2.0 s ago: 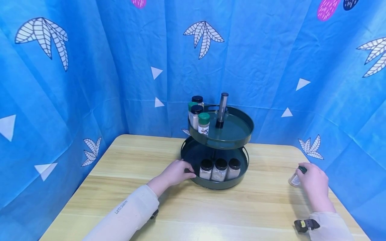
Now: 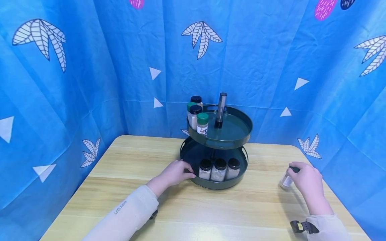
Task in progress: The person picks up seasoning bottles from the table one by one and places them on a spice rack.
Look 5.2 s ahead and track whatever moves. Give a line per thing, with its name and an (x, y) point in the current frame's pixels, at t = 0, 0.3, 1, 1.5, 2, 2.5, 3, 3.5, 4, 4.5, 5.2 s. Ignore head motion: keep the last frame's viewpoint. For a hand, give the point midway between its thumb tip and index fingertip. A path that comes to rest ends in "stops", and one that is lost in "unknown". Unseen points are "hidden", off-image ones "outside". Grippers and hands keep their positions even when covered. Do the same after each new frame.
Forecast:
small clear seasoning bottle with dark green cap: (289, 178) (287, 177) (282, 175) (277, 174) (272, 172) (266, 169) (261, 165) (255, 162) (249, 161) (246, 160) (243, 162)
right hand: (289, 168) (287, 167) (283, 164) (279, 163) (272, 161) (267, 158) (261, 155) (255, 153) (250, 152) (245, 151) (242, 153)

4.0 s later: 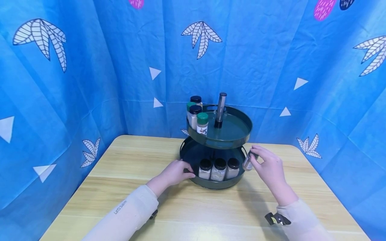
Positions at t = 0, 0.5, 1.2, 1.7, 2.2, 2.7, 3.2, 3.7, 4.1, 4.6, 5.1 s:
small clear seasoning bottle with dark green cap: (249, 161) (246, 159) (243, 162) (242, 164) (242, 166) (241, 166) (241, 167) (241, 166) (241, 167) (241, 167) hidden
right hand: (249, 152) (245, 151) (242, 153) (240, 156) (239, 158) stops

